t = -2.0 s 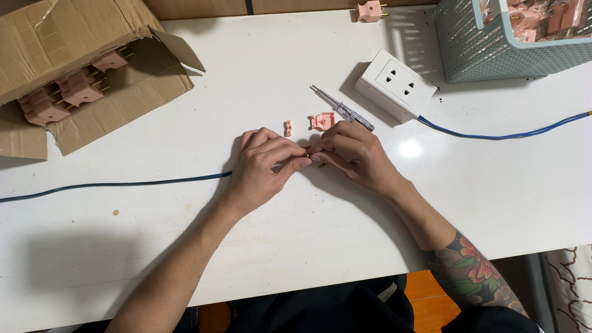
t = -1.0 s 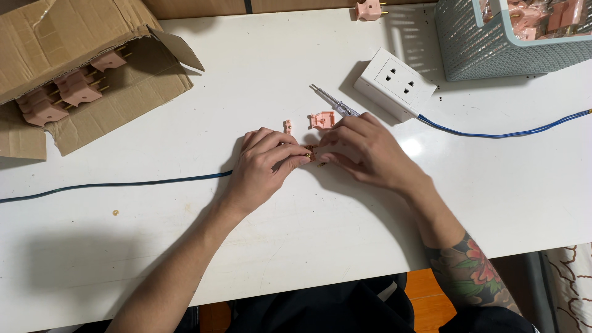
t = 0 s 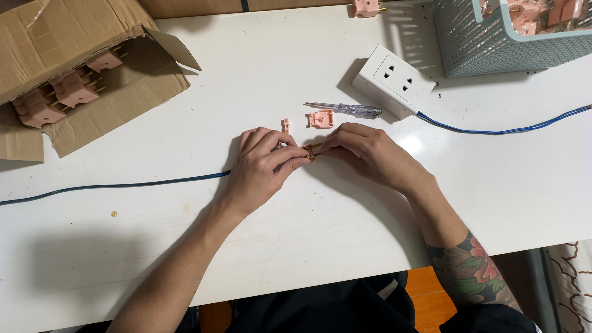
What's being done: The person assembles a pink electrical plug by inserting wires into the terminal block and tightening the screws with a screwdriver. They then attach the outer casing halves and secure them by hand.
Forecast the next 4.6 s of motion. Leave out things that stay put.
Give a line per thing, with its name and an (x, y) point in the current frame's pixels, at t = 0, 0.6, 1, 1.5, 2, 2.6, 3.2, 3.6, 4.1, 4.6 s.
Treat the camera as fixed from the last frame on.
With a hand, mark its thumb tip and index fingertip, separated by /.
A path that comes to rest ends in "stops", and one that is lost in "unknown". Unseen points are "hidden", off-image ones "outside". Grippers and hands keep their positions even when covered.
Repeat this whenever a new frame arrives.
clear-handled tester screwdriver: (345, 109) (345, 109) (345, 109) (345, 109) (345, 109) (345, 109) (345, 109) (345, 106) (353, 132) (333, 144)
right hand: (325, 155)/(321, 152) (328, 153)/(325, 152) (321, 156)/(319, 154) (321, 155)/(314, 151) (321, 159)/(313, 154) (320, 163)/(314, 159) (332, 140)/(328, 139) (355, 116)/(359, 104) (366, 130)/(354, 102) (336, 148)/(347, 129)

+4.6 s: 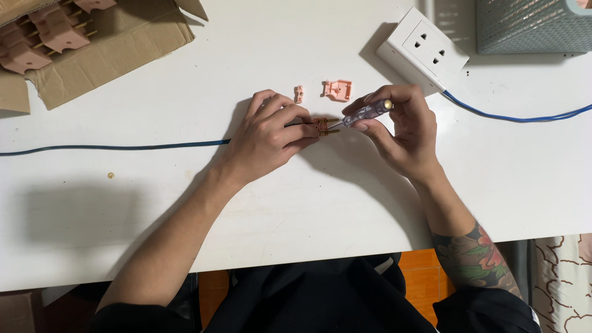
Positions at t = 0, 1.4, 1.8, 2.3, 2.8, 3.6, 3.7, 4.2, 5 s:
clear-handled tester screwdriver: (356, 117) (353, 121) (344, 130) stops
left hand: (317, 134)/(313, 134) (315, 136)/(314, 134) (316, 137)/(313, 135) (316, 137)/(314, 136) (318, 137)/(314, 136) (316, 136)/(314, 134) (316, 138)/(314, 128) (314, 138)/(308, 122) (316, 138)/(312, 117)
right hand: (356, 121)/(371, 102) (345, 129)/(365, 105) (340, 137)/(345, 110) (352, 128)/(340, 113) (340, 134)/(345, 117) (348, 127)/(347, 104) (339, 132)/(345, 113) (343, 129)/(339, 111) (338, 133)/(347, 115)

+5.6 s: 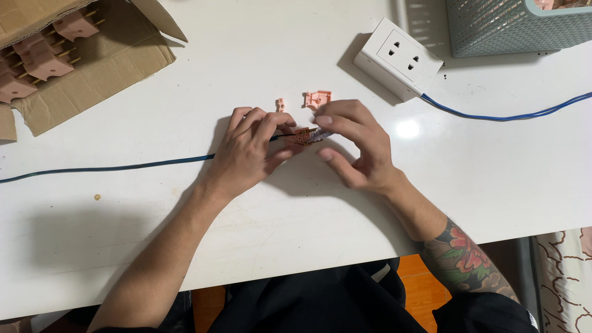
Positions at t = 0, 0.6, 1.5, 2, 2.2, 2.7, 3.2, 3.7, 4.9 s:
pink plug base with brass prongs: (301, 137) (301, 137) (301, 149) stops
small pink terminal clamp: (280, 105) (280, 105) (291, 112) (307, 146) stops
clear-handled tester screwdriver: (319, 135) (323, 136) (367, 111) (357, 102) (333, 109) (300, 124) (286, 128) (298, 126) (305, 131)
left hand: (298, 147)/(293, 126) (298, 148)/(294, 124) (297, 128)/(287, 99) (308, 156)/(299, 139) (308, 154)/(301, 137) (305, 156)/(301, 134) stops
right hand: (319, 148)/(319, 121) (319, 137)/(317, 118) (359, 107)/(378, 76) (357, 115)/(376, 84) (344, 127)/(358, 98) (331, 134)/(337, 111) (320, 142)/(324, 125) (319, 152)/(318, 129) (315, 148)/(317, 131)

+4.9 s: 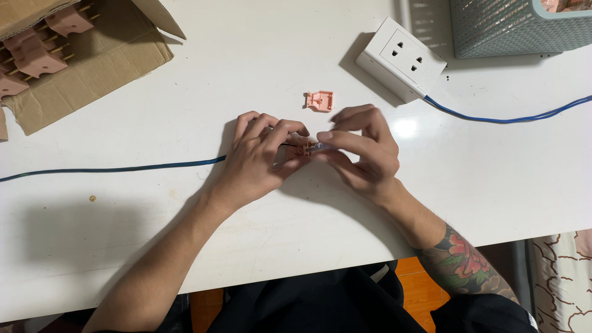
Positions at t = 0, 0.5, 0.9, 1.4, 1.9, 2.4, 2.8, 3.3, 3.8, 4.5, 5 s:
pink plug base with brass prongs: (303, 149) (303, 149) (304, 151) (299, 151) (295, 154) (294, 155) (292, 157) (297, 152) (296, 157) (296, 150) (295, 145)
pink plug cover: (319, 102) (319, 102) (319, 102) (319, 102) (319, 102) (319, 102) (306, 125) (313, 119) (304, 146) (300, 143) (299, 139)
clear-handled tester screwdriver: (324, 145) (324, 140) (323, 148) (360, 105) (351, 99) (342, 94) stops
dark blue cable: (112, 169) (111, 170) (97, 175) (74, 186) (73, 186) (74, 186) (60, 185) (78, 177) (82, 175) (84, 172) (77, 172)
left hand: (308, 157)/(305, 132) (310, 158)/(304, 135) (307, 160)/(308, 133) (308, 159)/(306, 127) (305, 159)/(307, 129) (306, 166)/(301, 119) (298, 148)/(297, 112) (288, 160)/(283, 133) (285, 153)/(278, 150) (288, 159)/(278, 133) (287, 156)/(280, 135)
right hand: (319, 151)/(322, 134) (324, 142)/(322, 124) (319, 149)/(320, 129) (379, 110)/(389, 111) (361, 110)/(364, 97) (325, 116)/(327, 84) (315, 125)/(303, 118) (310, 134)/(308, 103) (304, 160)/(298, 139) (303, 158)/(293, 142) (302, 153)/(293, 136)

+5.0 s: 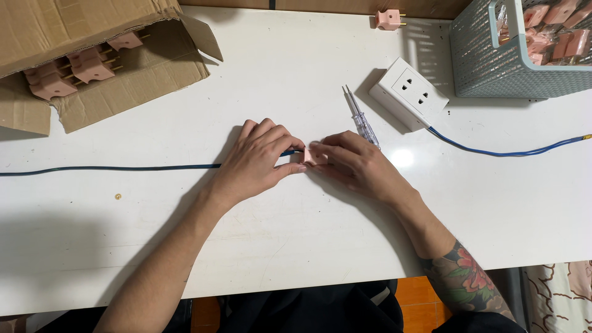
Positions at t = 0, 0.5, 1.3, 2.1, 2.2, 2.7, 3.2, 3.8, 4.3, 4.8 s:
pink plug base with brass prongs: (313, 161) (312, 157) (316, 158) (313, 170) (310, 160) (274, 126) (301, 142) (301, 141) (301, 134) (296, 123)
pink plug cover: (314, 156) (313, 151) (316, 152) (313, 166) (310, 155) (273, 122) (300, 139) (298, 137) (298, 131) (294, 119)
dark blue cable: (118, 168) (111, 169) (106, 173) (99, 184) (95, 185) (74, 193) (99, 172) (114, 175) (102, 182) (101, 178)
left hand: (304, 170)/(299, 151) (310, 162)/(308, 134) (311, 154)/(304, 153) (312, 155)/(311, 162) (304, 149)/(304, 156) (267, 120)/(265, 133) (288, 135)/(293, 149) (290, 141)/(291, 147) (291, 139)/(292, 145) (293, 130)/(276, 133)
right hand: (318, 169)/(312, 152) (317, 166)/(311, 146) (324, 162)/(320, 144) (323, 163)/(317, 156) (319, 153)/(309, 141) (296, 138)/(301, 135) (320, 137)/(317, 136) (325, 123)/(325, 105) (312, 127)/(309, 120) (310, 131)/(312, 129)

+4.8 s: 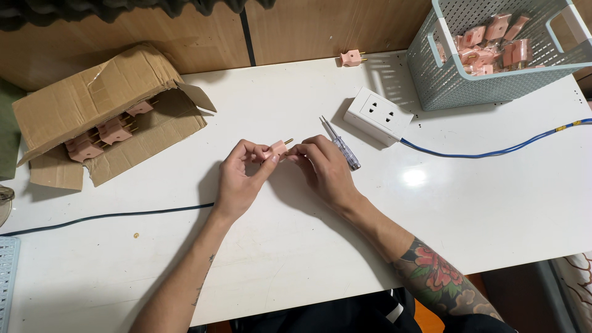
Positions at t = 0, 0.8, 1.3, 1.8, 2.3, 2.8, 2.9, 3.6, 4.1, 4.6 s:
pink plug base with brass prongs: (278, 151) (282, 158) (272, 143) (264, 148) (279, 157) (283, 158) (283, 157) (281, 160) (280, 161) (280, 155)
pink plug cover: (277, 148) (280, 155) (270, 141) (262, 145) (278, 155) (281, 156) (282, 155) (279, 158) (279, 159) (278, 153)
left hand: (276, 156)/(262, 161) (280, 168)/(267, 167) (267, 151)/(263, 137) (254, 150)/(254, 151) (267, 157)/(278, 162) (270, 158)/(279, 162) (269, 156)/(279, 155) (271, 160)/(275, 163) (274, 158)/(276, 161) (276, 160)/(277, 162)
right hand: (292, 156)/(294, 154) (284, 162)/(288, 159) (305, 153)/(305, 150) (281, 151)/(283, 150) (287, 156)/(287, 154) (288, 150)/(284, 134) (290, 149)/(285, 129) (290, 155)/(287, 139) (288, 154)/(285, 140) (284, 158)/(282, 142)

